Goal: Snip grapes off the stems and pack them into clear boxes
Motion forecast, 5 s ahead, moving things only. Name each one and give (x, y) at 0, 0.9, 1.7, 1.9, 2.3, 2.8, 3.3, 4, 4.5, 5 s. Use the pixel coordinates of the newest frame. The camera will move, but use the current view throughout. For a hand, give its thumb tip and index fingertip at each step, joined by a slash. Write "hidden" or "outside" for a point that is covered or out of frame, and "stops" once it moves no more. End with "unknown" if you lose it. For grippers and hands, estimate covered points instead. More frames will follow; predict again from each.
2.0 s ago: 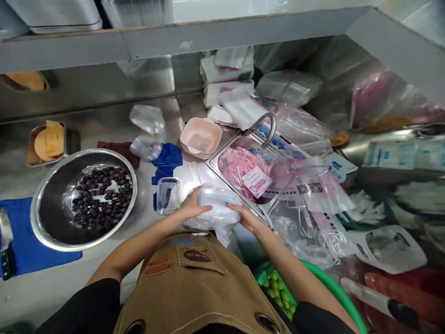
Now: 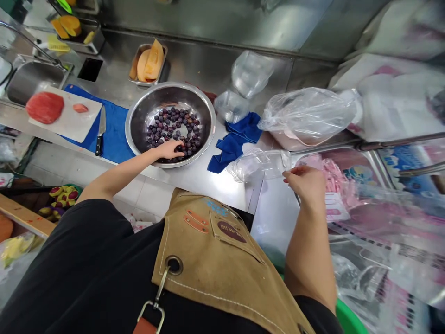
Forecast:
clear plastic box: (273, 165) (249, 168) (226, 177) (224, 180) (216, 185) (212, 186) (209, 184) (208, 179) (193, 177) (175, 174)
clear plastic box: hidden hidden hidden hidden hidden hidden hidden (271, 178) (256, 160) (256, 160)
left hand: (184, 156)/(184, 148) (245, 180)/(252, 173) (224, 188)/(224, 188) (219, 189)/(219, 182) (214, 189)/(214, 187) (209, 192)/(213, 189) (210, 188)/(212, 190) (206, 191)/(212, 191) (185, 190)/(189, 189) (162, 160)/(162, 160)
right hand: (285, 174)/(286, 174) (256, 175)/(262, 178) (230, 184)/(232, 179) (230, 186)/(233, 180) (223, 187)/(228, 185) (221, 189)/(225, 188) (213, 189)/(218, 183) (279, 182)/(281, 179) (208, 150)/(209, 141) (175, 159)/(178, 150)

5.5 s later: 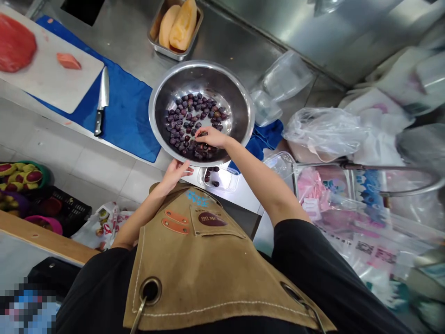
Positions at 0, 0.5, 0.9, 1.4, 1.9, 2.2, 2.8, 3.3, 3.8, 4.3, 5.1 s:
clear plastic box: (216, 177) (217, 176) (219, 174) (216, 175) (216, 175) (216, 176) (215, 176) (222, 179) (217, 185) (176, 193) (66, 319)
left hand: (191, 160)/(186, 161) (205, 177)/(199, 178) (210, 177)/(204, 176) (209, 174)/(202, 179) (210, 174)/(203, 178) (209, 173)/(204, 178) (209, 172)/(203, 175) (209, 173)/(202, 176) (204, 185)/(201, 180) (162, 208)/(151, 209) (79, 327)/outside
right hand: (192, 142)/(194, 138) (224, 168)/(228, 170) (245, 149)/(243, 144) (187, 130)/(198, 115) (179, 140)/(183, 123) (177, 145)/(182, 130) (180, 147)/(178, 144) (235, 175)/(235, 172) (275, 166)/(270, 160) (180, 152)/(172, 134) (178, 145)/(175, 136)

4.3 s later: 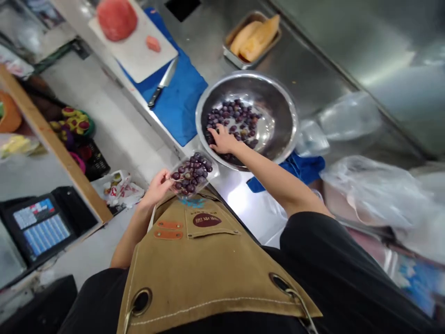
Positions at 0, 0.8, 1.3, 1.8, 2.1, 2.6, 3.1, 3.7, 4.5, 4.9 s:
clear plastic box: (193, 174) (71, 226) (39, 245) (12, 261) (12, 261) (12, 261) (11, 263) (16, 259) (15, 259) (7, 266)
handful of purple grapes: hidden (215, 131) (139, 144) (52, 159) (31, 215) outside outside outside (92, 211) (81, 214)
left hand: (175, 181)/(165, 179) (72, 242)/(74, 251) unknown

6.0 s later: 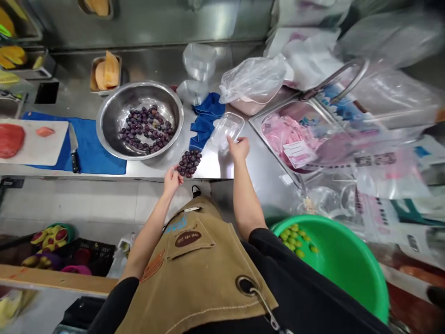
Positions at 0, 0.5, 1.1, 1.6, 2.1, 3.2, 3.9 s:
clear plastic box: (188, 163) (213, 139) (218, 131) stops
clear plastic box: (229, 130) (275, 117) (211, 127) (149, 133) (75, 138) (79, 125) (63, 122)
handful of purple grapes: (208, 183) (284, 135) hidden hidden hidden hidden hidden
left hand: (179, 168)/(179, 166) (202, 147)/(200, 144) (192, 142)/(202, 141) (156, 163)/(174, 152) (94, 152)/(116, 139) (107, 144)/(119, 132) (91, 145)/(113, 133)
right hand: (228, 138)/(234, 141) (273, 131)/(275, 134) (209, 151)/(212, 156) (173, 156)/(166, 157) (155, 141)/(158, 131) unknown

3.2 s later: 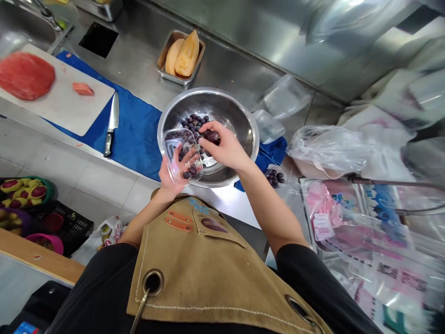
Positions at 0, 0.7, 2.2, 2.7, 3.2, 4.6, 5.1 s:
clear plastic box: (184, 155) (176, 153) (173, 164) (169, 161) (185, 162) (147, 228) (167, 220)
left hand: (163, 151)/(182, 143) (151, 153)/(175, 141) (148, 150)/(173, 137) (149, 149)/(171, 137) (166, 148)/(184, 143) (130, 189)/(167, 169) (143, 187)/(167, 174)

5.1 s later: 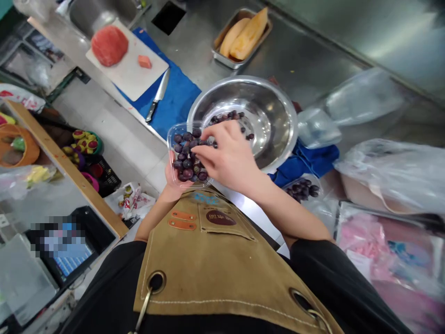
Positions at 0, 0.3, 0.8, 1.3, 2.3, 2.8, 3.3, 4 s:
clear plastic box: (189, 154) (218, 157) (262, 175) (230, 159) (172, 161) (137, 205) (62, 251) (38, 279)
left hand: (173, 147)/(195, 145) (215, 147)/(222, 153) (270, 163)/(280, 173) (231, 145)/(245, 150) (152, 160)/(174, 149) (125, 213)/(135, 203) (45, 266)/(58, 253) (41, 296)/(51, 289)
right hand: (198, 154)/(188, 147) (235, 153)/(228, 155) outside (320, 152)/(306, 153) (213, 136)/(218, 134) (120, 209)/(124, 201) (35, 261)/(63, 244) (45, 276)/(49, 266)

